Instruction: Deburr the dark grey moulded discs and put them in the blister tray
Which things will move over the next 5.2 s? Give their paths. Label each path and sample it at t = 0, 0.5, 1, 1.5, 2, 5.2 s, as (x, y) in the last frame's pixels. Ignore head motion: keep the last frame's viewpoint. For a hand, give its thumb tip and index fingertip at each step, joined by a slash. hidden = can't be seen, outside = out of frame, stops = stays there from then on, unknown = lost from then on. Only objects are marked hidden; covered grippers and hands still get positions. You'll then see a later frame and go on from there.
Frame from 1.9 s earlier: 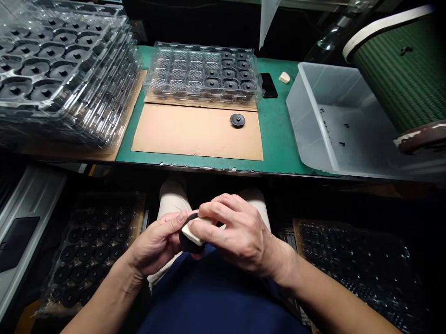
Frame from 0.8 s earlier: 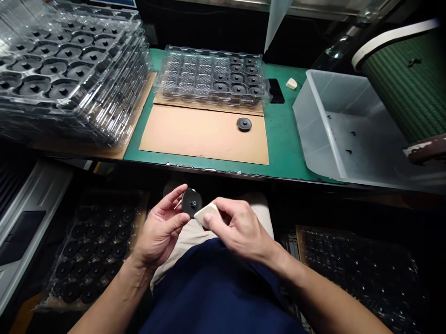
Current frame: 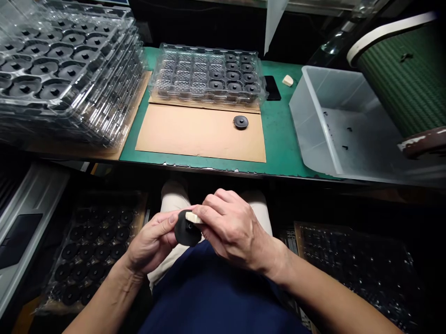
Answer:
dark grey moulded disc: (187, 228) (184, 209) (183, 211) (186, 217) (192, 223) hidden
dark grey moulded disc: (240, 122) (240, 122) (240, 122) (240, 122) (240, 122) (245, 200)
cream deburring block: (194, 218) (204, 207) (200, 203) (217, 196) (233, 190) hidden
left hand: (179, 215)/(193, 213) (179, 214)/(179, 191) (180, 221)/(177, 191) (187, 205)/(195, 196) (196, 206)/(197, 203) (227, 199)/(225, 191)
right hand: (202, 221)/(199, 219) (202, 210)/(211, 220) (202, 207)/(210, 216) (218, 199)/(213, 189) (233, 191)/(229, 185) unknown

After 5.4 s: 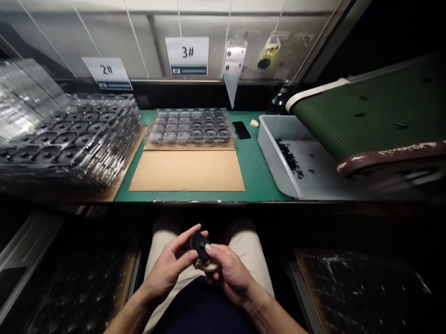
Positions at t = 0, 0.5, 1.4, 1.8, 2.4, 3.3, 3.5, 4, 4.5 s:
dark grey moulded disc: (200, 246) (169, 250) (171, 245) (168, 239) (174, 233) (176, 244) (177, 249) (179, 246) (170, 237)
cream deburring block: (208, 265) (206, 234) (199, 242) (199, 246) (198, 232) (197, 244) (194, 237) (193, 237) (193, 244)
left hand: (198, 250)/(201, 227) (167, 250)/(169, 227) (172, 255)/(170, 223) (167, 249)/(168, 218) (168, 236)/(175, 217) (168, 233)/(179, 223) (171, 235)/(184, 229) (172, 238)/(182, 226) (167, 236)/(172, 220)
right hand: (206, 243)/(204, 260) (206, 238)/(207, 219) (202, 249)/(195, 248) (200, 247)/(198, 252) (198, 240)/(195, 243) (199, 246)/(203, 255) (199, 245)/(200, 251) (196, 245)/(194, 247) (193, 243)/(193, 249)

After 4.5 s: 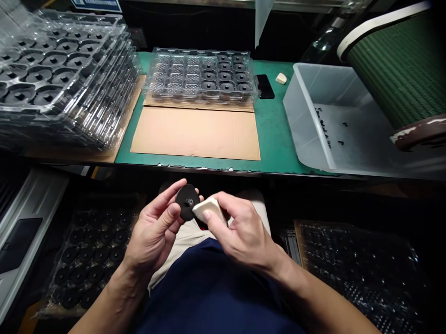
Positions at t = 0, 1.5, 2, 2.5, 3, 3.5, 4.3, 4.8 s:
dark grey moulded disc: (187, 201) (189, 218) (187, 202) (182, 204) (182, 233) (183, 200) (184, 212) (191, 230)
cream deburring block: (208, 210) (197, 206) (202, 196) (200, 197) (188, 221) (200, 213) (197, 203) (189, 221)
left hand: (178, 200)/(183, 183) (180, 203)/(194, 199) (180, 203)/(183, 186) (174, 207)/(175, 184) (177, 212)/(189, 226) (180, 209)/(176, 184) (175, 214)/(180, 192) (180, 222)/(194, 207)
right hand: (209, 209)/(208, 215) (205, 208)/(200, 206) (202, 204)/(205, 210) (202, 202)/(207, 213) (197, 221)/(191, 218) (199, 207)/(207, 220) (200, 206)/(205, 214) (199, 216)/(190, 214)

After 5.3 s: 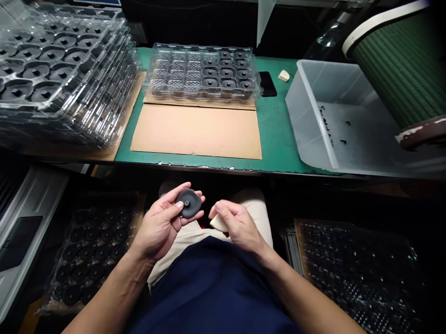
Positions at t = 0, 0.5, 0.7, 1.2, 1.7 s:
dark grey moulded disc: (188, 203) (195, 213) (196, 220) (202, 226) (211, 213)
cream deburring block: (219, 223) (209, 246) (210, 248) (218, 251) (224, 236)
left hand: (188, 201)/(190, 185) (209, 214)/(199, 200) (209, 213)/(198, 206) (210, 214)/(203, 210) (214, 217)/(211, 194)
right hand: (216, 204)/(211, 216) (204, 223)/(202, 238) (205, 225)/(206, 239) (210, 225)/(223, 241) (221, 210)/(226, 230)

